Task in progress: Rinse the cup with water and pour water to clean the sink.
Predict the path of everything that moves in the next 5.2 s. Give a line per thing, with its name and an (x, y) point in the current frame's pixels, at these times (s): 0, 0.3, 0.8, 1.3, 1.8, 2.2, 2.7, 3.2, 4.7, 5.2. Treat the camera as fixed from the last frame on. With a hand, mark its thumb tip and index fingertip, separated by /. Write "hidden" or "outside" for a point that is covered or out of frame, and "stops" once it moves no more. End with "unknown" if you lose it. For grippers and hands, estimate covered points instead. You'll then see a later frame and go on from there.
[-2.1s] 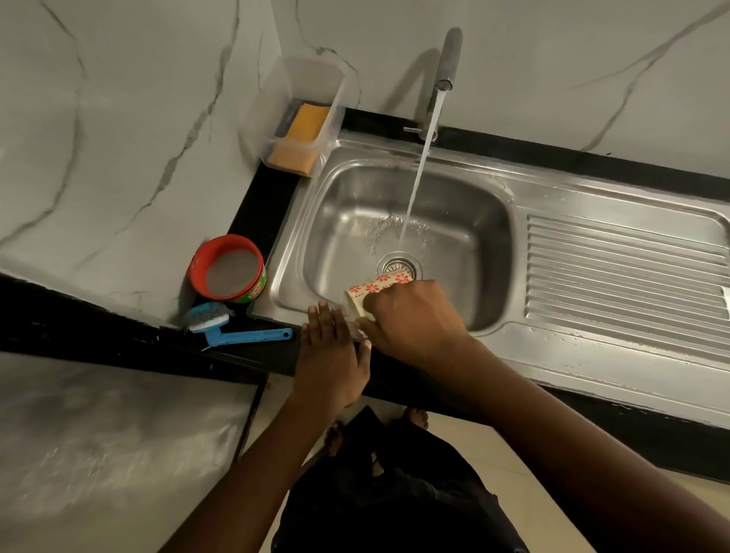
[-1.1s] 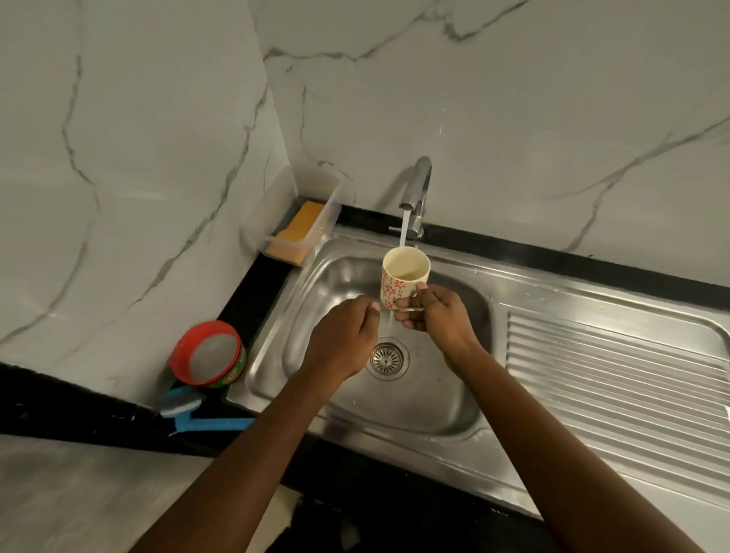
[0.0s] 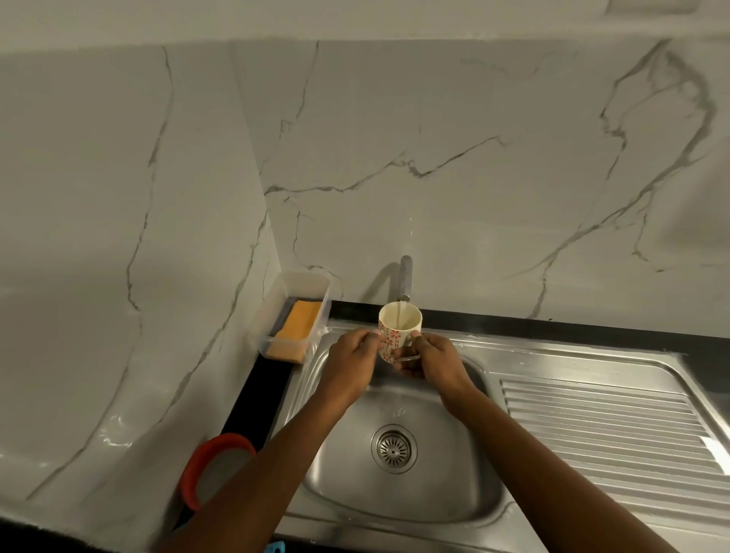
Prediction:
cream mug with red flower pattern: (399, 331) (399, 334) (404, 332) (407, 330) (407, 331) (407, 331) (408, 331) (409, 332) (334, 476) (387, 466)
left hand: (377, 331)/(386, 341) (378, 328)/(386, 336) (379, 328)/(388, 337) (383, 327)/(392, 335) (380, 328)/(390, 337) (373, 331)/(385, 339) (372, 331)/(383, 340) (375, 334)/(385, 346) (356, 509)/(316, 487) (373, 520)/(340, 488)
right hand: (417, 336)/(402, 342) (415, 339)/(402, 343) (421, 336)/(407, 340) (424, 334)/(409, 338) (424, 336)/(410, 340) (425, 335)/(411, 340) (425, 336)/(412, 340) (425, 337)/(412, 340) (354, 459)/(364, 477) (405, 455)/(414, 473)

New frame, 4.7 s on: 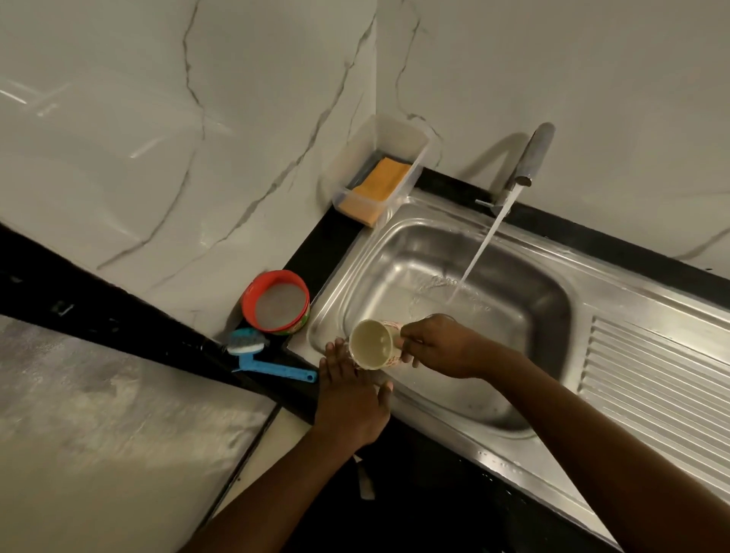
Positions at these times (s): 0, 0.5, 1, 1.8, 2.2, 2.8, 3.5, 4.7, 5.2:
cream mug with red flower pattern: (375, 344) (430, 356) (455, 385) (585, 476) (667, 527) outside outside outside outside
left hand: (387, 378)/(357, 345) (401, 393)/(378, 355) (446, 434)/(435, 393) (516, 499)/(517, 446) (568, 535)/(557, 464) outside/(616, 498) outside outside outside
right hand: (399, 338)/(404, 357) (453, 354)/(455, 372) (480, 380)/(485, 396) (624, 487)/(627, 518) (709, 539)/outside outside outside outside outside

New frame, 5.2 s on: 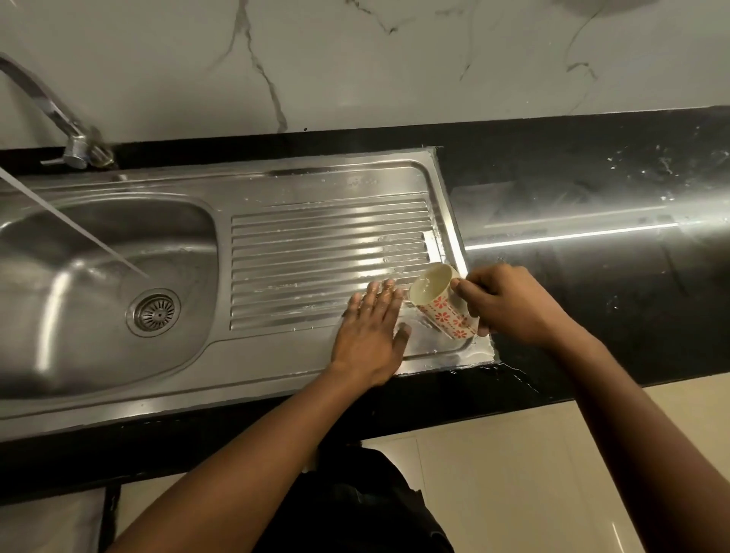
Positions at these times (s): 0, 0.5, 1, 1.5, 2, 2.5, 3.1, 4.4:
cream mug with red flower pattern: (441, 300) (405, 279) (424, 289) (397, 285) (405, 288) (352, 294) (442, 266) (377, 250)
left hand: (408, 323)/(396, 285) (410, 324)/(399, 291) (399, 313)/(376, 276) (353, 315)/(334, 279) (374, 346)/(361, 303) (285, 329)/(248, 300) (431, 297)/(423, 260) (317, 268)/(294, 240)
right hand: (456, 281)/(460, 305) (410, 265)/(434, 287) (436, 263)/(440, 289) (399, 266)/(422, 287) (405, 268)/(423, 289) (361, 269)/(373, 297) (446, 235)/(449, 258) (380, 227)/(388, 251)

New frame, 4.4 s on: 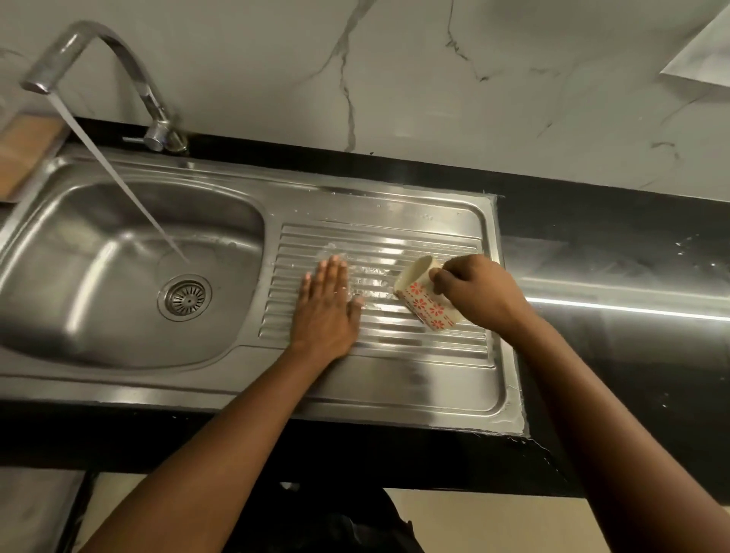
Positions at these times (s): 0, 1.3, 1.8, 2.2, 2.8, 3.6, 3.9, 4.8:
cream mug with red flower pattern: (427, 293) (428, 308) (337, 306) (202, 274) (80, 171) (64, 151) stops
left hand: (358, 294)/(340, 261) (377, 331)/(375, 293) (275, 333)/(266, 298) (173, 301)/(180, 286) outside/(25, 225) outside outside outside
right hand: (435, 271)/(438, 296) (431, 293)/(440, 308) (342, 303)/(358, 310) (233, 267)/(224, 284) (104, 184)/(96, 189) (90, 165)/(81, 169) stops

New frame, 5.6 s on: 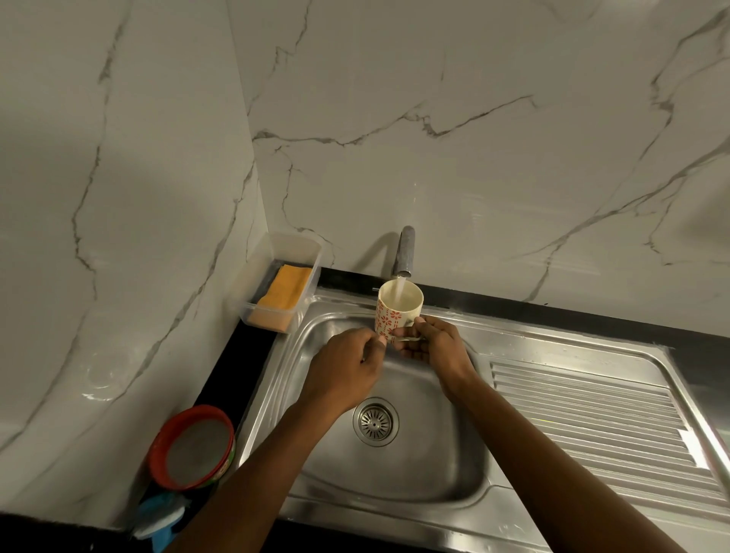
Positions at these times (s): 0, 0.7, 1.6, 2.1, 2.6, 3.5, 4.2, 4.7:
cream mug with red flower pattern: (398, 309) (400, 307) (456, 350) (662, 431) outside outside (689, 383) (686, 377)
left hand: (380, 335)/(380, 349) (382, 337)/(384, 346) (414, 377)/(419, 383) (587, 423)/(590, 400) (675, 448)/(673, 408) (688, 434)/(672, 391) (652, 404)/(625, 362) (652, 400)/(629, 361)
right hand: (420, 320)/(404, 321) (421, 319)/(405, 322) (486, 366)/(466, 367) (704, 455)/(677, 462) outside outside (715, 373)/(703, 386) (717, 365)/(704, 378)

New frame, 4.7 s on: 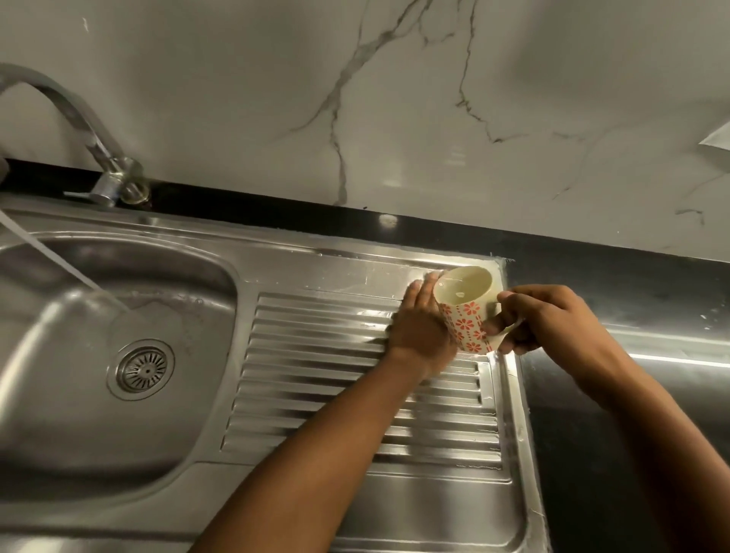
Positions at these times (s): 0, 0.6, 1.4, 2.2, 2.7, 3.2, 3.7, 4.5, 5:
cream mug with red flower pattern: (468, 309) (408, 303) (465, 357) (527, 367) (489, 358) (537, 370) (500, 362) (522, 393) (444, 380)
left hand: (458, 329)/(445, 281) (382, 319)/(362, 282) (296, 295)/(269, 265) (454, 307)/(444, 274) (284, 286)/(254, 259) (490, 364)/(477, 316) (258, 320)/(234, 290) (439, 419)/(430, 373) (274, 368)/(253, 329)
right hand: (507, 292)/(488, 310) (441, 282)/(429, 308) (520, 373)/(490, 395) (592, 396)/(556, 409) (545, 376)/(521, 404) (601, 400)/(566, 415) (555, 380)/(548, 421) (582, 418)/(554, 438) (501, 395)/(494, 441)

